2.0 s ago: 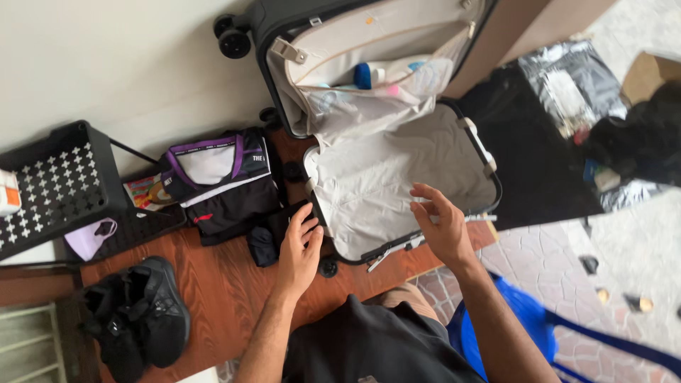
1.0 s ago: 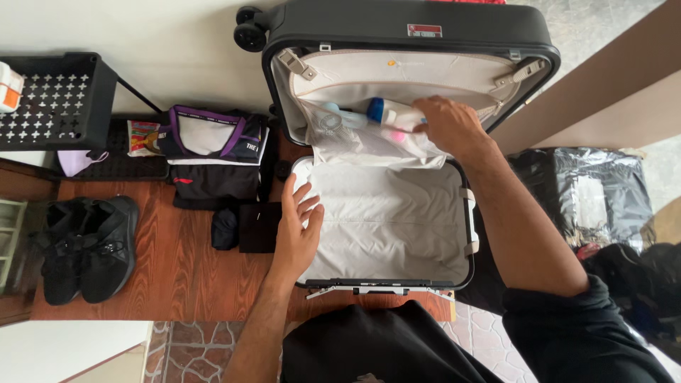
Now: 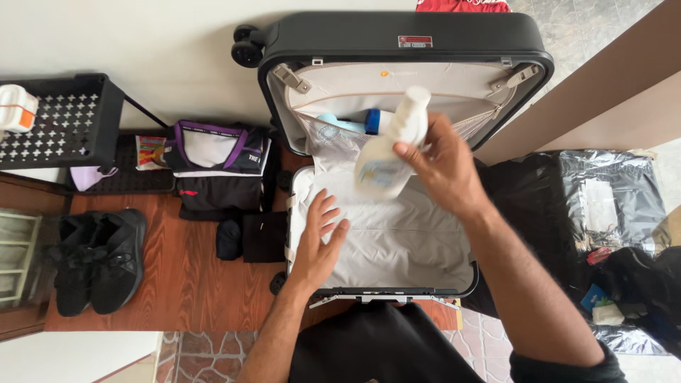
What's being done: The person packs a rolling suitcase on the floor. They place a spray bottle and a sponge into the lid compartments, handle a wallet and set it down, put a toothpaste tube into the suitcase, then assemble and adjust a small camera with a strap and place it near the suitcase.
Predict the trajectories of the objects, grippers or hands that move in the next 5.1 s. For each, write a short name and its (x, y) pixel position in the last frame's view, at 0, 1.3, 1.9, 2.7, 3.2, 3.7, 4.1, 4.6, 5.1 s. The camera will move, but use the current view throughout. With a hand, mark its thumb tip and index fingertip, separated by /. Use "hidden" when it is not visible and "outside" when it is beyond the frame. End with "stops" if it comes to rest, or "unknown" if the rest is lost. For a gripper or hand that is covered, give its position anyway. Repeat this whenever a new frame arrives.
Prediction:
white spray bottle with blue label: (390, 151) (252, 267) (180, 290) (156, 271) (137, 242) (73, 213) (29, 161) (7, 87) (6, 76)
left hand: (346, 221)/(324, 190) (252, 302)/(240, 270) (146, 327)/(178, 294) (104, 290)/(165, 280) (104, 270)/(148, 262) (38, 244)/(62, 230) outside outside outside
right hand: (397, 150)/(407, 129) (238, 252)/(263, 223) (167, 266)/(177, 227) (137, 261)/(149, 239) (106, 246)/(123, 206) (32, 242)/(46, 192) outside outside outside

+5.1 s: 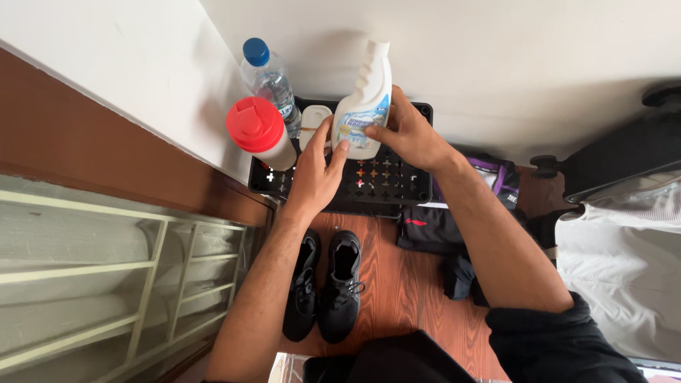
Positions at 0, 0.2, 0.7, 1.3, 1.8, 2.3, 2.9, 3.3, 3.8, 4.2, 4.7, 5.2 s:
left hand: (346, 143)/(333, 117) (348, 133)/(337, 111) (344, 146)/(331, 111) (326, 152)/(321, 103) (359, 225)/(352, 186) (440, 327)/(432, 291) outside/(552, 368) (578, 374)/(579, 340) (631, 329)/(617, 322) (660, 286)/(652, 250) (679, 286)/(657, 248) (657, 276)/(632, 245)
right hand: (366, 132)/(369, 90) (364, 132)/(367, 92) (365, 125)/(369, 85) (379, 135)/(387, 84) (483, 200)/(485, 185) (589, 340)/(588, 322) outside outside outside outside outside (663, 194)/(647, 183)

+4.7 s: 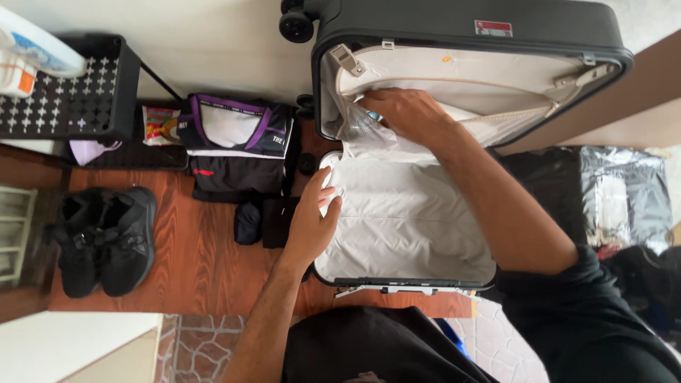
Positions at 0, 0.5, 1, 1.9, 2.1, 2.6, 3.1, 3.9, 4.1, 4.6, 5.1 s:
dark leather wallet: hidden hidden hidden hidden hidden (394, 112) (406, 128) (412, 232) (401, 235) (379, 252) (329, 264)
left hand: (338, 201)/(328, 169) (336, 195)/(326, 170) (341, 190)/(332, 167) (338, 192)/(333, 170) (339, 192)/(334, 170) (347, 192)/(342, 169) (377, 185)/(363, 153) (398, 242)/(377, 202) (397, 248)/(382, 220) (340, 245)/(362, 229) (316, 258)/(321, 236)
right hand: (382, 119)/(361, 104) (376, 123)/(369, 114) (377, 129)/(371, 126) (372, 131)/(365, 124) (374, 136)/(366, 131) (411, 129)/(405, 113) (442, 136)/(444, 116) (417, 248)/(418, 235) (409, 254)/(408, 234) (405, 249)/(400, 241) (343, 272)/(348, 234)

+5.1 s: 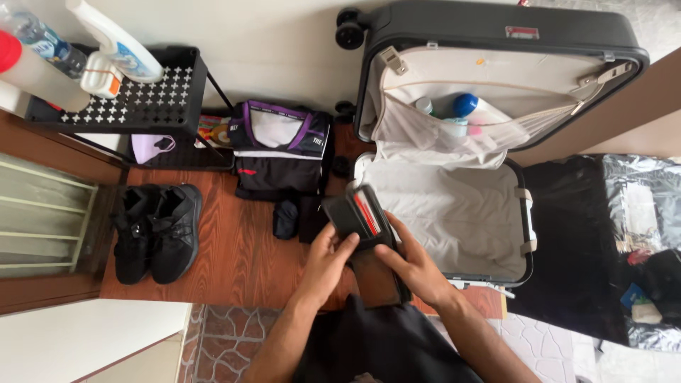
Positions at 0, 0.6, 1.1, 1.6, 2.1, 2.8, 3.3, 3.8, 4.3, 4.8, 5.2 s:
dark leather wallet: (368, 243) (329, 248) (309, 277) (311, 226) (295, 245) (298, 255) (288, 222) (293, 241) (298, 249) (300, 244) (298, 237)
left hand: (358, 234)/(360, 216) (319, 256)/(315, 216) (289, 267)/(318, 240) (288, 235)/(281, 219) (285, 237)/(297, 228) (287, 247)/(298, 244) (265, 234)/(272, 202) (284, 234)/(288, 212) (294, 240)/(289, 210) (300, 245)/(303, 206) (276, 216)/(305, 211)
right hand: (382, 249)/(384, 217) (345, 249)/(344, 241) (331, 254)/(334, 255) (319, 244)/(327, 230) (310, 244)/(317, 233) (327, 234)/(332, 227) (312, 247)/(319, 225) (305, 247)/(314, 262) (314, 233)/(322, 244) (309, 234)/(304, 235) (322, 224)/(320, 213)

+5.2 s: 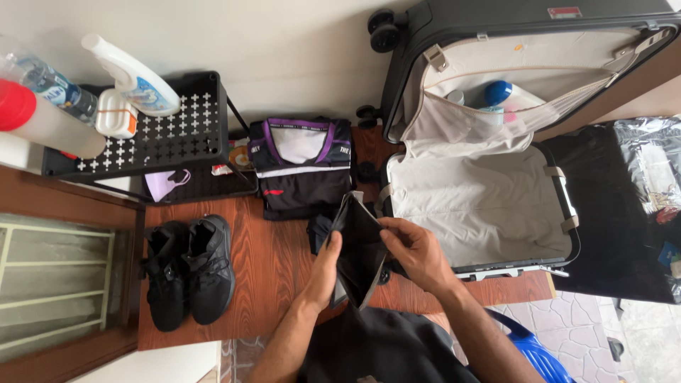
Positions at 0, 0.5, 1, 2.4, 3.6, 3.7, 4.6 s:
dark leather wallet: (358, 252) (361, 251) (371, 260) (356, 253) (356, 247) (352, 247) (360, 223)
left hand: (335, 234)/(353, 223) (354, 234)/(341, 214) (364, 248)/(359, 222) (342, 234)/(340, 214) (335, 238)/(353, 228) (339, 239)/(357, 227) (351, 240)/(340, 217)
right hand: (383, 234)/(376, 224) (372, 253)/(373, 222) (385, 222)/(379, 199) (373, 255)/(368, 233) (385, 234)/(377, 234) (376, 242)/(367, 240) (383, 245)/(379, 244)

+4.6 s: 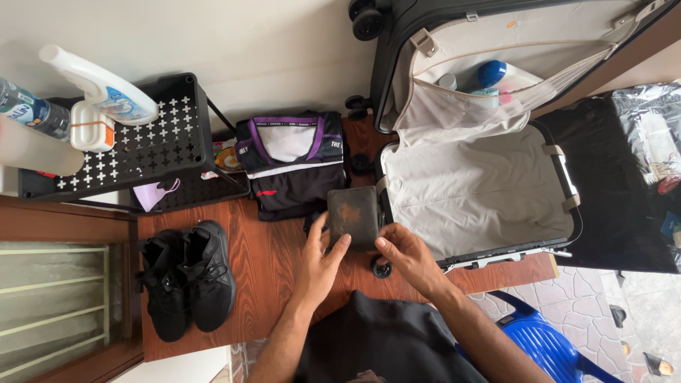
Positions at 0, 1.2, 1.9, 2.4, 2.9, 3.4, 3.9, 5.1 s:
dark leather wallet: (353, 218) (367, 262) (370, 238) (369, 272) (368, 254) (381, 283) (394, 278) (384, 283)
left hand: (346, 237)/(333, 214) (359, 247)/(356, 239) (336, 236)/(347, 223) (348, 248)/(357, 253) (348, 259)/(360, 244) (361, 269)/(368, 269) (367, 277)/(376, 277) (363, 293)/(364, 281)
right hand: (379, 239)/(375, 238) (377, 243)/(368, 242) (394, 233)/(389, 224) (380, 267)/(383, 264) (389, 247)/(389, 266) (385, 260)/(377, 251) (409, 256)/(396, 239) (392, 260)/(386, 266)

